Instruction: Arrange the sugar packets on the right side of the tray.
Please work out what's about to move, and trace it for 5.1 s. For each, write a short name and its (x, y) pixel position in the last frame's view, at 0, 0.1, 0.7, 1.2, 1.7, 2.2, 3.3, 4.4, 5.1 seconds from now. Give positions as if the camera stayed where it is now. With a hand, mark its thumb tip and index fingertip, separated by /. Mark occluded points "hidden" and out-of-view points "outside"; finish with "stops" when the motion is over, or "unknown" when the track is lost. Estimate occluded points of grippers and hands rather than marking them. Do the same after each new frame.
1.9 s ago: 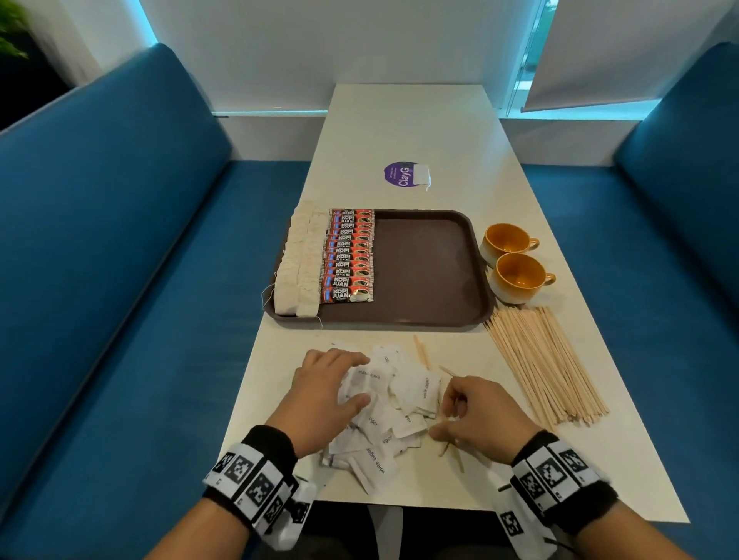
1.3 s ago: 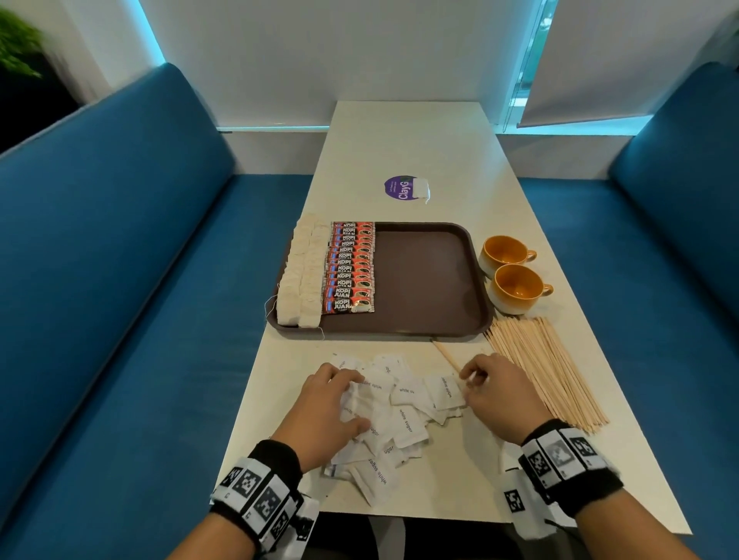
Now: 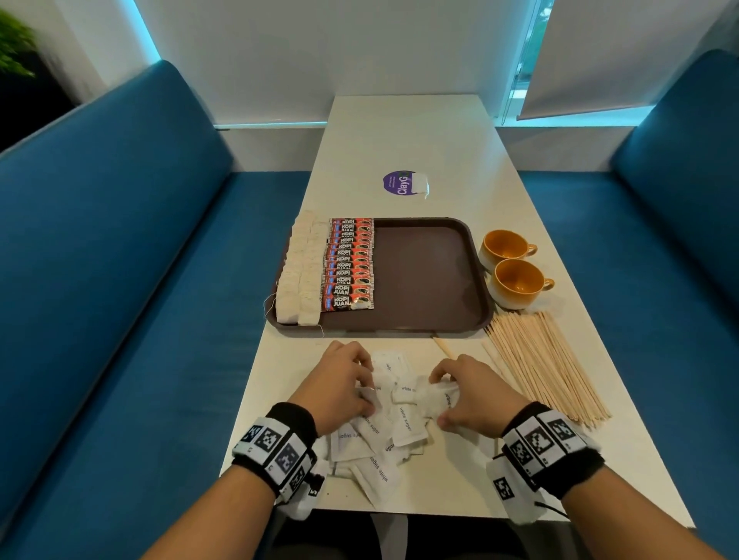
stack of white sugar packets: hidden hidden (354, 377) (367, 415) (358, 428) (302, 432) (284, 438) (289, 435) (294, 436)
loose pile of white sugar packets: (386, 423) (384, 422) (345, 446) stops
left hand: (371, 404)/(373, 399) (372, 403)/(373, 396) (376, 368)/(361, 374) (351, 373)/(384, 391) (373, 418)/(380, 402) (314, 427)/(312, 408) (275, 403)/(291, 400) (260, 400)/(294, 397) (285, 407)/(301, 401)
right hand: (437, 424)/(430, 378) (436, 427)/(436, 386) (425, 377)/(428, 360) (381, 425)/(385, 402) (384, 422)/(387, 416) (363, 493)/(371, 439) (425, 420)/(425, 419) (383, 429)/(372, 401) (341, 418)/(351, 400)

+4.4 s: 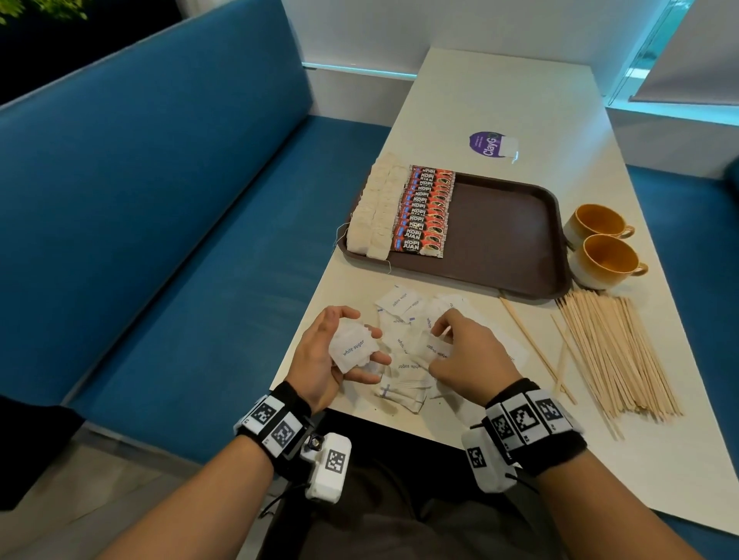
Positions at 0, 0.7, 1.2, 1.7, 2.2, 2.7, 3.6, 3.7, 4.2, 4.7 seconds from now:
stack of white sugar packets: (352, 345) (358, 346) (352, 340) (351, 344) (350, 343) (352, 342) (325, 334) (310, 330) (312, 345) (348, 345)
left hand: (334, 305)/(361, 314) (357, 315)/(367, 319) (359, 327)/(363, 313) (361, 331)/(358, 327) (362, 340)/(359, 326) (363, 347)/(361, 325) (333, 320)/(329, 307) (317, 315)/(312, 303) (320, 329)/(316, 322) (361, 335)/(355, 322)
right hand: (439, 365)/(433, 337) (406, 339)/(419, 327) (398, 327)/(407, 309) (403, 381)/(404, 357) (442, 372)/(436, 345) (446, 393)/(446, 368) (385, 315)/(389, 301) (369, 328)/(380, 310) (355, 347)/(362, 328) (397, 388)/(388, 350)

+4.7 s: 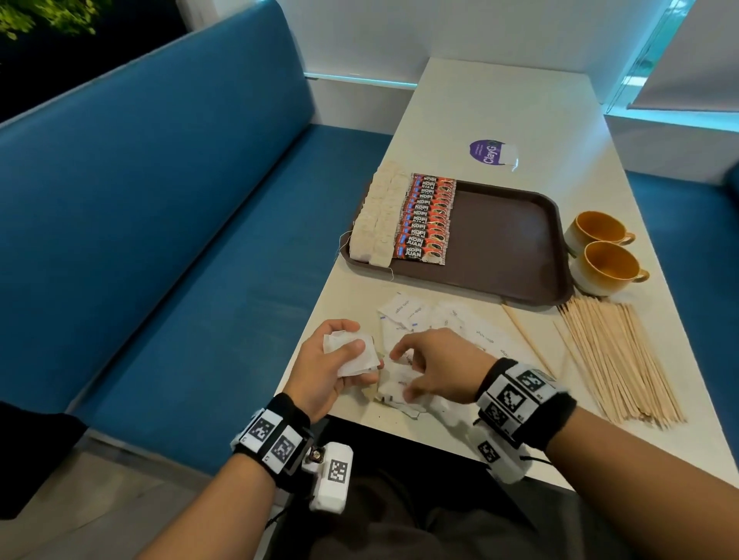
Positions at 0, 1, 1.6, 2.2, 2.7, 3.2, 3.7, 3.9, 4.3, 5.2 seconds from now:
stack of white sugar packets: (351, 352) (351, 351) (349, 350) (350, 352) (351, 352) (395, 359) (387, 360) (389, 356) (380, 353) (388, 351)
left hand: (364, 342)/(358, 330) (355, 324)/(360, 321) (357, 336)/(357, 321) (356, 336)/(356, 319) (357, 339)/(358, 320) (405, 349)/(402, 326) (373, 319)/(402, 330) (403, 336)/(402, 328) (398, 358)/(392, 314) (404, 336)/(397, 318)
right hand: (400, 395)/(391, 358) (353, 356)/(363, 335) (402, 409)/(402, 385) (500, 333)/(515, 340) (497, 365)/(503, 328) (510, 351)/(517, 349) (404, 354)/(400, 344) (398, 352)/(404, 336) (463, 339)/(472, 329) (462, 323)/(465, 318)

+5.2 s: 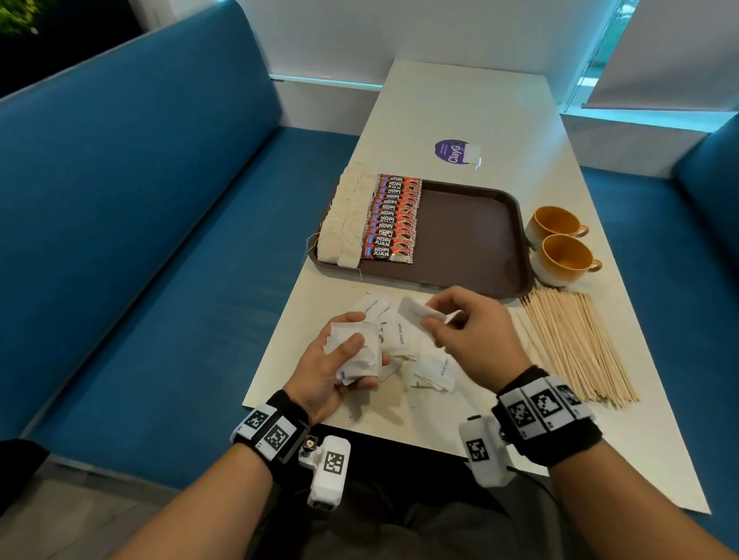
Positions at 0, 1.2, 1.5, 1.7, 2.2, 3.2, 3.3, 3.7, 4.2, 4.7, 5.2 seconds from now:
left hand: (369, 335)/(365, 318) (363, 335)/(359, 332) (341, 317)/(367, 327) (339, 317)/(364, 323) (364, 342)/(363, 326) (372, 350)/(371, 327) (373, 349)/(371, 328) (368, 341)/(371, 330) (368, 351)/(369, 328) (373, 336)/(370, 322) (379, 363)/(372, 327)
right hand: (427, 319)/(429, 314) (408, 319)/(402, 320) (378, 322)/(375, 317) (383, 358)/(361, 353) (426, 384)/(435, 361) (393, 357)/(390, 321) (396, 357)/(397, 324) (404, 329)/(403, 319) (408, 343)/(401, 336) (383, 345)/(392, 350) (392, 343)/(395, 325)

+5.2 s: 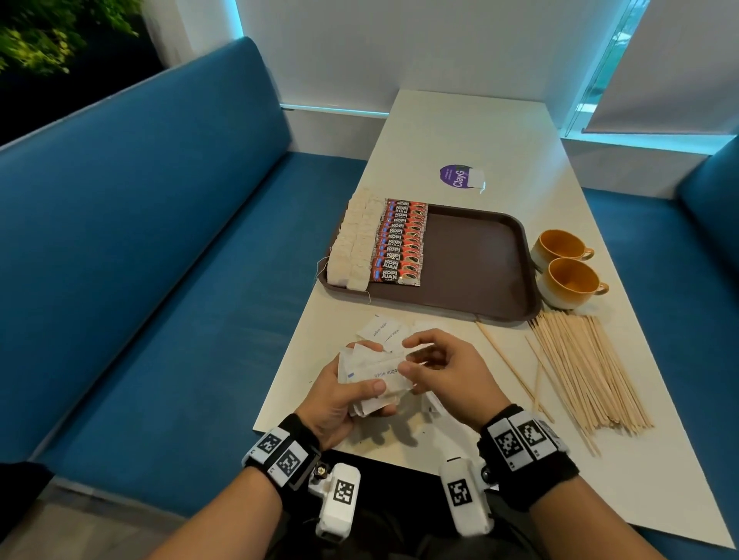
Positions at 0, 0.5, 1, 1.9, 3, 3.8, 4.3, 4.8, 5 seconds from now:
stack of white sugar packets: (368, 379) (368, 377) (349, 344) (340, 360) (353, 330) (354, 335) stops
white sugar packet: (385, 367) (393, 373) (447, 275) (442, 205) stops
white sugar packet: hidden hidden hidden hidden hidden (382, 327) (383, 331) (402, 293) (432, 249)
left hand: (390, 387)/(382, 351) (391, 380)/(383, 351) (365, 336)/(361, 318) (322, 362)/(318, 354) (374, 326)/(364, 311) stops
right hand: (402, 367)/(405, 349) (406, 369)/(407, 375) (457, 271)/(462, 271) (447, 201)/(452, 200) (400, 280)/(401, 276) (402, 327)/(393, 322) (402, 317)/(392, 316) (412, 291)/(413, 293) (444, 255)/(443, 250)

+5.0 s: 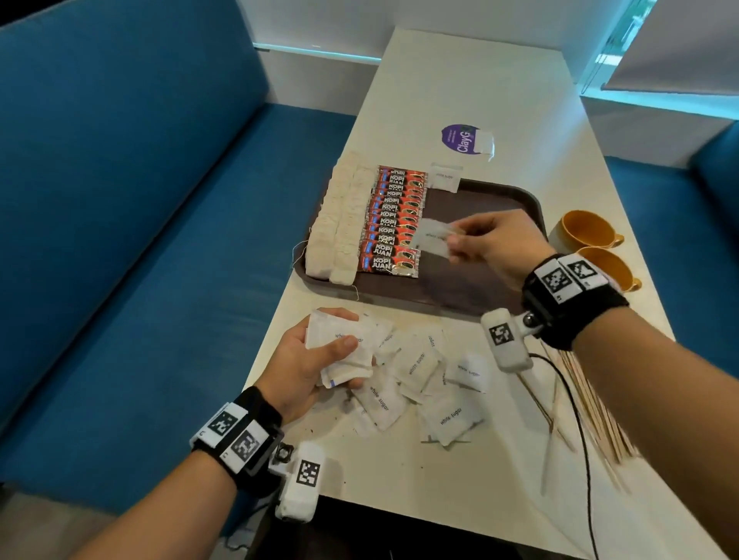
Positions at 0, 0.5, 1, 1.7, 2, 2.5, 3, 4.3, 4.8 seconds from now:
white sugar packet: (434, 237) (443, 191) (441, 182) stops
white sugar packet: hidden hidden hidden hidden (362, 342) (387, 347) (374, 352) (444, 195) (441, 192)
left hand: (356, 340)/(354, 321) (356, 343)/(350, 325) (359, 342)/(351, 326) (350, 344)/(353, 320) (353, 354)/(353, 320) (360, 350)/(352, 321) (359, 361)/(353, 321) (356, 354)/(352, 321) (358, 353)/(353, 321)
right hand: (449, 243)/(448, 236) (450, 195)/(456, 186) (450, 188)/(465, 173) (422, 234)/(430, 231) (375, 331)/(385, 317) (395, 357)/(396, 339) (384, 380)/(387, 341) (452, 196)/(461, 191) (448, 192)/(458, 197)

